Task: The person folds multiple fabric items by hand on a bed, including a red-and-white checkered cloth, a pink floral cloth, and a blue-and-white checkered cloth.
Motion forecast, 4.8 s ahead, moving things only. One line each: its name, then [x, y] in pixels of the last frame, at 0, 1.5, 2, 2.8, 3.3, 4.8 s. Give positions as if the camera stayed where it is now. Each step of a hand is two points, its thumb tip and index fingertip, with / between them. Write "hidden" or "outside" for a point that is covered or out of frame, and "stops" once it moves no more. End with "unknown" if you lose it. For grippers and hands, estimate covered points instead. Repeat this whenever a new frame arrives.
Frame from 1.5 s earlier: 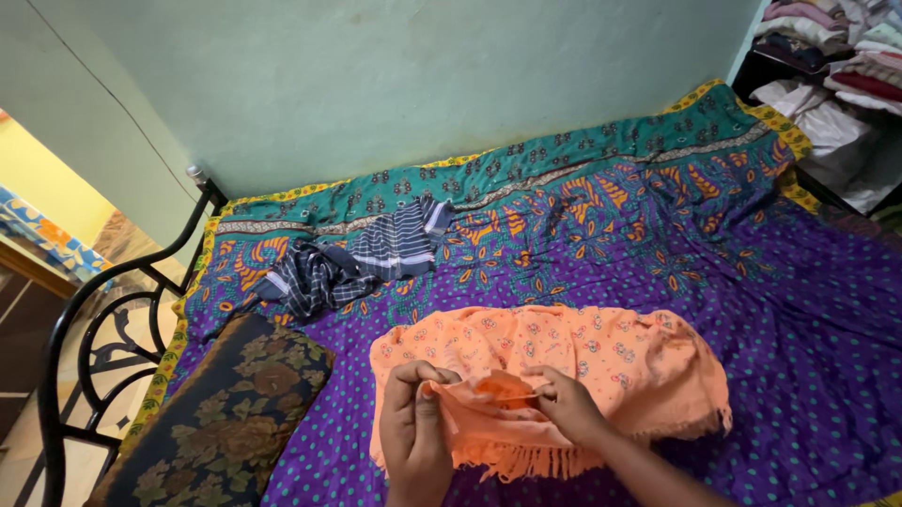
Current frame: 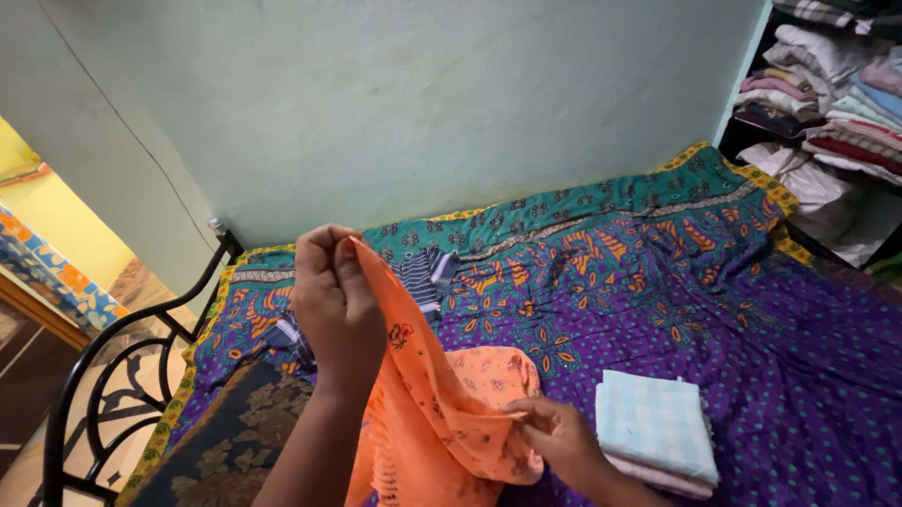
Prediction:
orange floral fringed cloth: [437, 422] [447, 423] [456, 423] [475, 426] [453, 423] [425, 384]
left hand: [344, 239]/[355, 239] [347, 290]/[357, 286] [390, 303]/[400, 300] [420, 315]/[424, 310] [362, 271]/[368, 266] [247, 284]/[258, 271]
right hand: [517, 426]/[505, 414] [515, 450]/[508, 430] [491, 434]/[492, 405] [511, 394]/[515, 391] [535, 412]/[532, 402] [525, 322]/[518, 317]

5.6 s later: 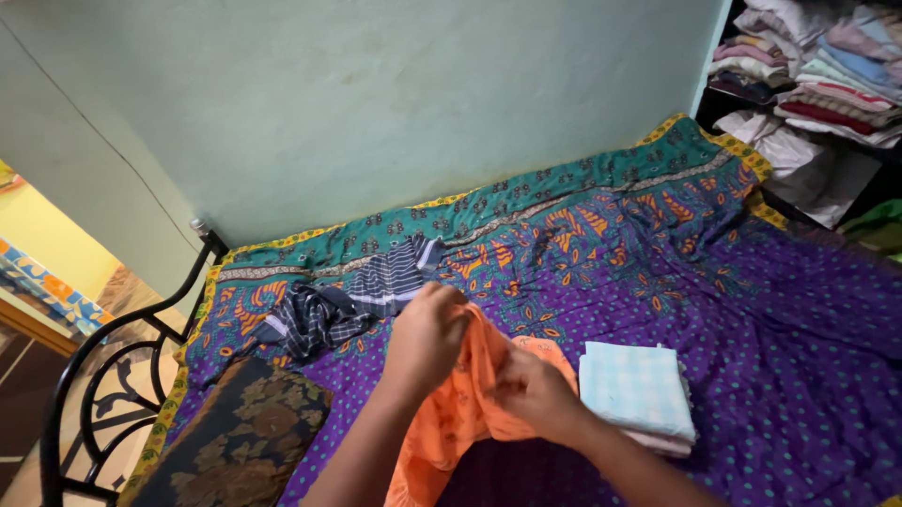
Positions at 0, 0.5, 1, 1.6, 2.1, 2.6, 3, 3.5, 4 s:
orange floral fringed cloth: [465, 394] [473, 384] [494, 412] [491, 399] [458, 388] [407, 389] [423, 392] [426, 395] [444, 401]
left hand: [467, 314]/[462, 303] [458, 304]/[451, 301] [489, 360]/[488, 349] [459, 349]/[453, 339] [366, 342]/[358, 337] [316, 306]/[310, 307] [341, 316]/[341, 315] [341, 319]/[340, 319] [391, 305]/[396, 308]
right hand: [490, 393]/[491, 374] [505, 377]/[507, 354] [507, 326]/[492, 339] [531, 327]/[526, 328] [612, 304]/[603, 289] [547, 361]/[540, 353] [544, 375]/[536, 373] [554, 360]/[560, 355] [484, 458]/[496, 443]

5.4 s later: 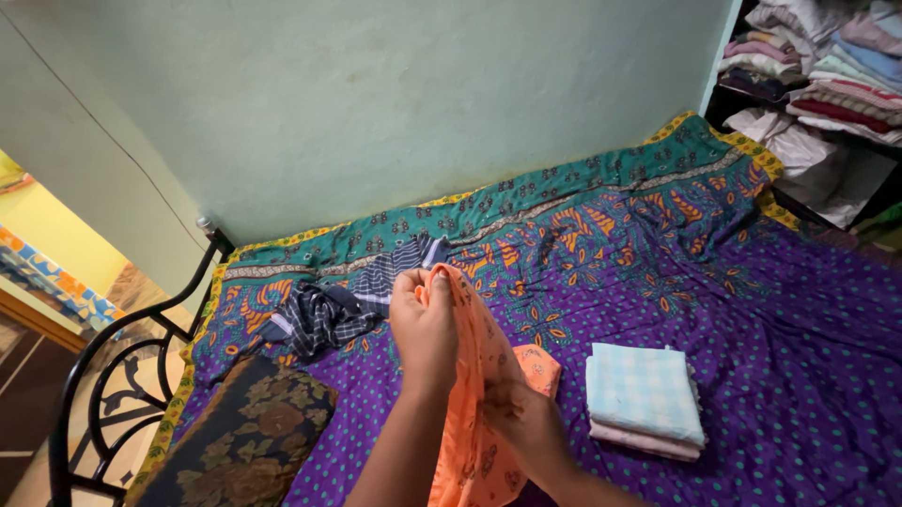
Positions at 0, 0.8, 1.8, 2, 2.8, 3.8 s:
orange floral fringed cloth: [479, 387] [479, 385] [469, 392] [470, 394] [456, 397] [428, 396]
left hand: [438, 274]/[438, 285] [435, 275]/[436, 284] [409, 278]/[410, 288] [411, 279]/[413, 288] [366, 282]/[363, 292] [329, 302]/[317, 308]
right hand: [483, 411]/[483, 399] [484, 417]/[486, 408] [484, 431]/[474, 410] [473, 437]/[465, 412] [473, 502]/[474, 498] [603, 434]/[609, 418]

